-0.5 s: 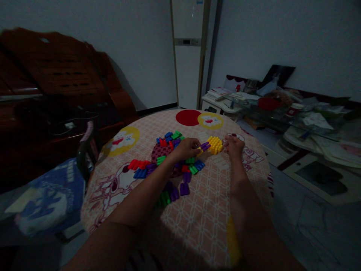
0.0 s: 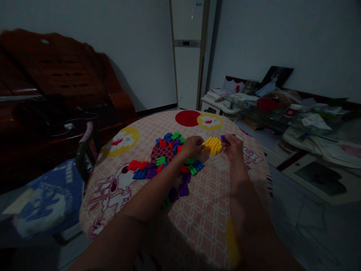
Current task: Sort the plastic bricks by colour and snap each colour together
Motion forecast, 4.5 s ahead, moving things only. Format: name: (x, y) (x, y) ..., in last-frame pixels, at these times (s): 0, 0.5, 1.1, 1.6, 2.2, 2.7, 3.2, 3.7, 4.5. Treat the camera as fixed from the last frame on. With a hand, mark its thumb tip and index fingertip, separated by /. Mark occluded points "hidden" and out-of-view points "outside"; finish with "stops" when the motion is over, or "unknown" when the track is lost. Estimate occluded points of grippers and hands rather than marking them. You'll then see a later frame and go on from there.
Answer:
yellow plastic brick: (204, 145) (208, 147) (211, 152) hidden hidden hidden hidden hidden hidden
purple plastic brick: (223, 139) (229, 139) (228, 140) (237, 141) (232, 143) stops
purple plastic brick: hidden (179, 161) (179, 161) (179, 161) (179, 161) (180, 158) (190, 150) (233, 133) hidden
left hand: (203, 147)/(204, 146) (206, 149)/(208, 147) (210, 161)/(213, 155) (226, 219)/(232, 213) (226, 213)/(231, 208) (183, 163)/(179, 156) (190, 153)/(190, 143) (186, 145)/(186, 142) (166, 140)/(167, 135)
right hand: (224, 135)/(224, 139) (231, 134)/(230, 140) (230, 135)/(231, 142) (235, 142)/(236, 142) (229, 144)/(231, 143) (232, 137)/(230, 136) (194, 149)/(188, 145) (234, 136)/(232, 132) unknown

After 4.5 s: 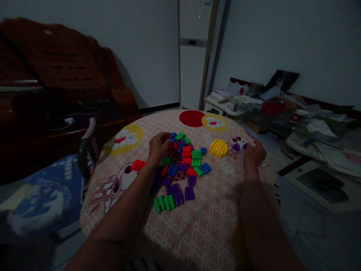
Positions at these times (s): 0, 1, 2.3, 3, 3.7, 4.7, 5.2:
purple plastic brick: hidden hidden hidden hidden hidden (187, 162) (195, 153)

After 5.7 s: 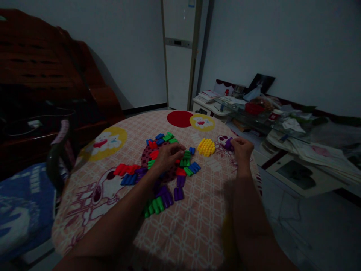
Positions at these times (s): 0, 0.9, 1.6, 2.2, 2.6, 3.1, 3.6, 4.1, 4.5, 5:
purple plastic brick: hidden (141, 174) (173, 151) (239, 145) (236, 147) hidden hidden hidden hidden hidden
purple plastic brick: hidden hidden hidden hidden hidden (145, 179) (145, 179) (145, 179) (178, 160) (215, 137)
left hand: (184, 152)/(185, 150) (140, 168)/(144, 165) (175, 154)/(176, 147) (182, 150)/(180, 146) (181, 150)/(180, 147) (143, 140)/(143, 136) (147, 148)/(149, 145) (116, 125)/(117, 122) (103, 118)/(103, 114) (126, 123)/(127, 119)
right hand: (231, 141)/(231, 141) (219, 141)/(219, 142) (188, 151)/(187, 151) (243, 142)/(239, 142) (241, 146)/(238, 147) (245, 146)/(242, 146) (240, 143)/(237, 146) (160, 168)/(157, 168) (142, 183)/(136, 180) (217, 139)/(217, 138)

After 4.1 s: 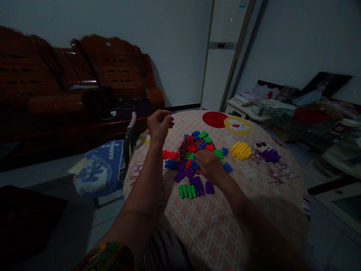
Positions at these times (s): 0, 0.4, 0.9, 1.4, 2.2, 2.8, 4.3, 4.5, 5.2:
purple plastic brick: (180, 166) (210, 156) (253, 141) (268, 152) hidden hidden hidden hidden hidden
purple plastic brick: (190, 172) (190, 172) (190, 172) (190, 172) (191, 175) (238, 143) hidden hidden hidden
purple plastic brick: (195, 181) (195, 181) (195, 181) (195, 181) (195, 181) (195, 181) (195, 184) (199, 181) (281, 164)
left hand: (170, 118)/(171, 115) (166, 112)/(166, 109) (179, 117)/(180, 114) unknown
right hand: (197, 159)/(194, 159) (179, 169)/(175, 165) (256, 143)/(255, 142) (269, 155)/(268, 154) (188, 178)/(191, 175) (242, 144)/(241, 146) (195, 188)/(192, 183) (200, 183)/(198, 180) (292, 165)/(290, 163)

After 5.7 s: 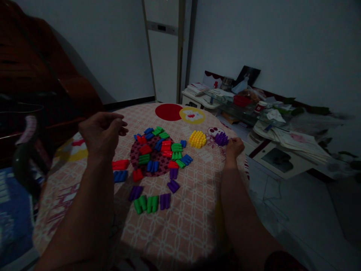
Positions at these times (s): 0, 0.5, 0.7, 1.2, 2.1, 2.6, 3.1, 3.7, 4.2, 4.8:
purple plastic brick: (174, 185) (174, 185) (174, 185) (171, 186) (228, 142) hidden hidden hidden hidden hidden
purple plastic brick: (174, 173) (174, 173) (174, 173) (174, 173) (174, 173) (174, 173) (171, 173) (222, 130) (229, 135) hidden
left hand: (124, 120)/(123, 119) (121, 121)/(121, 118) (121, 121)/(123, 119) (122, 121)/(124, 119) (129, 122)/(130, 120) (127, 124)/(129, 121) (120, 121)/(122, 119) (124, 120)/(124, 119) (124, 121)/(125, 119) (112, 117)/(114, 117)
right hand: (232, 140)/(230, 140) (232, 137)/(227, 139) (203, 140)/(201, 143) (170, 187)/(166, 186) (231, 144)/(229, 141) (216, 138)/(213, 137) (173, 176)/(170, 173) (223, 130)/(223, 131) (229, 134)/(228, 135) (177, 178)/(177, 176)

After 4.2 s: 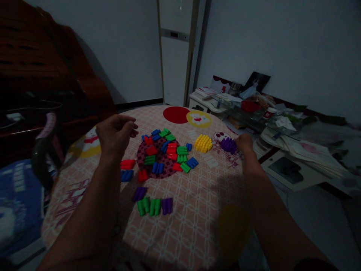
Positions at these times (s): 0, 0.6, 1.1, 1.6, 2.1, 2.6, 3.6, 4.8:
purple plastic brick: (167, 205) (167, 205) (188, 173) (240, 147) (236, 147) hidden hidden hidden
left hand: (134, 123)/(135, 121) (123, 118)/(125, 119) (105, 118)/(107, 113) (110, 117)/(111, 114) (109, 118)/(110, 114) (104, 117)/(106, 115) (109, 117)/(110, 113) (117, 119)/(117, 115)
right hand: (235, 140)/(234, 141) (182, 182)/(181, 180) (187, 174)/(187, 176) (241, 144)/(242, 147) (242, 142)/(241, 146) (162, 180)/(160, 177) (151, 182)/(149, 181) unknown

